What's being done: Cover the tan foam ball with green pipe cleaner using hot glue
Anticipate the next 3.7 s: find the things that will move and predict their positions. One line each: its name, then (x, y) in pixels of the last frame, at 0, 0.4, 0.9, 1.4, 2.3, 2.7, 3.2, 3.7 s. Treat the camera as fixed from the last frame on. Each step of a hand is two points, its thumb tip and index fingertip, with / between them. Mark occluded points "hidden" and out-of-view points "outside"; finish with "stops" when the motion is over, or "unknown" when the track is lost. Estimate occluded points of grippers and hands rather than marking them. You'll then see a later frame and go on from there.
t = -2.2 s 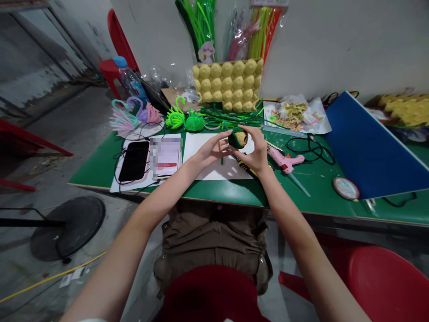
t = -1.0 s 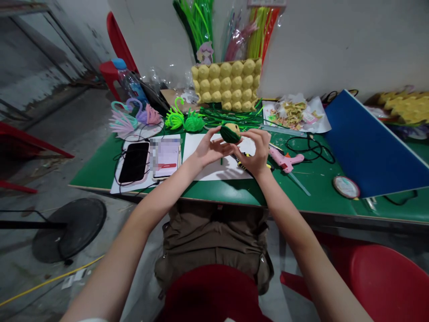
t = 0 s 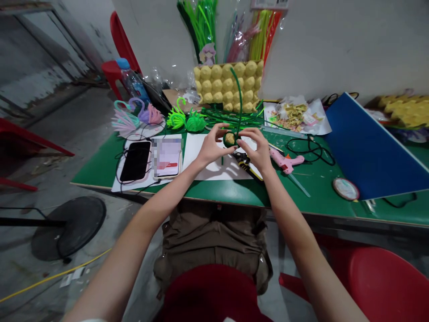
pink hot glue gun: (284, 162) (284, 162) (284, 162) (284, 162) (284, 162) (284, 161) (301, 141) (293, 126)
yellow utility knife: hidden hidden hidden hidden (277, 147) (277, 147) (277, 147) (277, 134)
right hand: (237, 140)/(235, 136) (237, 139)/(241, 142) (242, 134)/(246, 140) (240, 138)/(240, 138) (299, 161)/(285, 157) (293, 166)/(284, 157) (289, 153)/(287, 146) (277, 141)/(273, 137)

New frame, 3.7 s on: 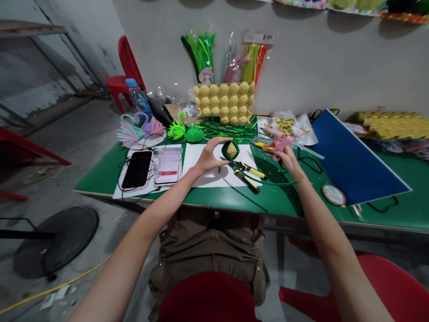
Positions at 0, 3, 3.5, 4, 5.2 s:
tan foam ball wrapped in green pipe cleaner: (231, 150) (231, 153) (231, 154) (229, 151) (213, 139)
pink hot glue gun: (280, 139) (263, 153) (265, 153) (267, 154) (271, 166)
left hand: (231, 160)/(230, 140) (233, 164)/(234, 143) (233, 165)/(235, 144) (230, 161)/(230, 140) (220, 144)/(208, 130)
right hand: (269, 151)/(266, 147) (256, 162)/(249, 153) unknown

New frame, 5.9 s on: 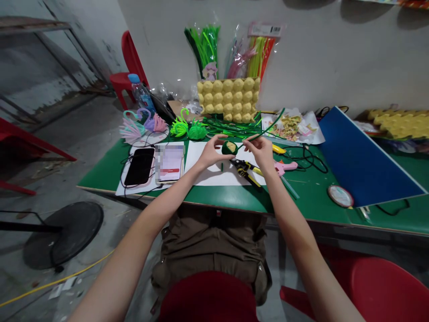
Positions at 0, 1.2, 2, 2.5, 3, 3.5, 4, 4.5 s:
tan foam ball wrapped in green pipe cleaner: (229, 148) (235, 153) (237, 161) (238, 162) (235, 153) (232, 148) stops
left hand: (235, 157)/(227, 138) (237, 166)/(235, 141) (237, 175)/(237, 152) (236, 175)/(244, 147) (237, 167)/(238, 142) (237, 161)/(232, 137) stops
right hand: (240, 139)/(244, 143) (240, 144)/(244, 147) (237, 153)/(242, 149) (237, 151)/(242, 144) (241, 142)/(244, 142) (238, 149)/(240, 144) stops

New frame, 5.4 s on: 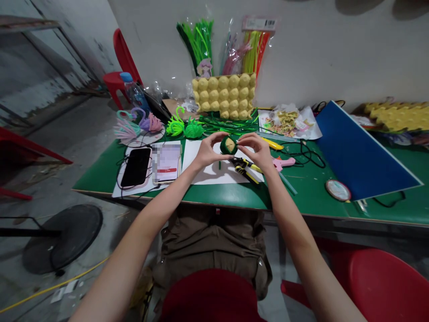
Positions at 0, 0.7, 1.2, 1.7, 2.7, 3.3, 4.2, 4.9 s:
right hand: (237, 147)/(236, 146) (234, 148)/(234, 149) (234, 151)/(232, 145) (234, 153)/(231, 146) (235, 156)/(230, 146) (235, 150)/(233, 142) (238, 148)/(233, 146) (234, 149)/(232, 138)

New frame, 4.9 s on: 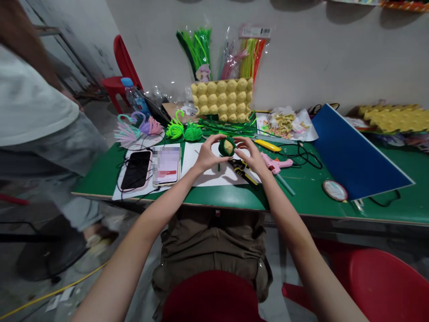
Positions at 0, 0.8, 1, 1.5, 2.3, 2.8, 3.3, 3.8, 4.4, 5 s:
left hand: (232, 157)/(226, 138) (227, 160)/(236, 142) (228, 155)/(235, 141) (227, 144)/(220, 142) (230, 145)/(231, 150) (233, 152)/(221, 138) (232, 155)/(221, 137) (232, 153)/(221, 134) (232, 154)/(225, 135) (229, 151)/(221, 137)
right hand: (233, 151)/(231, 140) (225, 155)/(230, 141) (226, 155)/(229, 140) (227, 154)/(226, 140) (227, 153)/(226, 138) (234, 152)/(231, 138) (231, 152)/(230, 151) (234, 152)/(236, 151) (233, 150)/(236, 148) (238, 154)/(234, 153)

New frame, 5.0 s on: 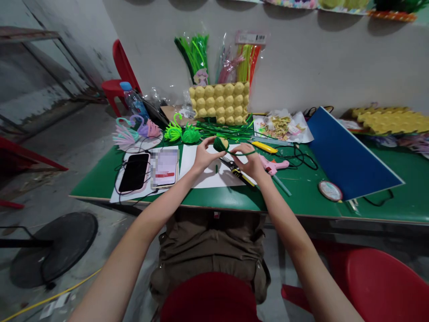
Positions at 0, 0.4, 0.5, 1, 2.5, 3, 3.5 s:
pink hot glue gun: (272, 165) (272, 165) (268, 164) (282, 146) (260, 154) stops
right hand: (235, 156)/(231, 155) (282, 167)/(270, 160) (282, 169)/(269, 161) (272, 154)/(274, 153) (252, 159)/(247, 154) stops

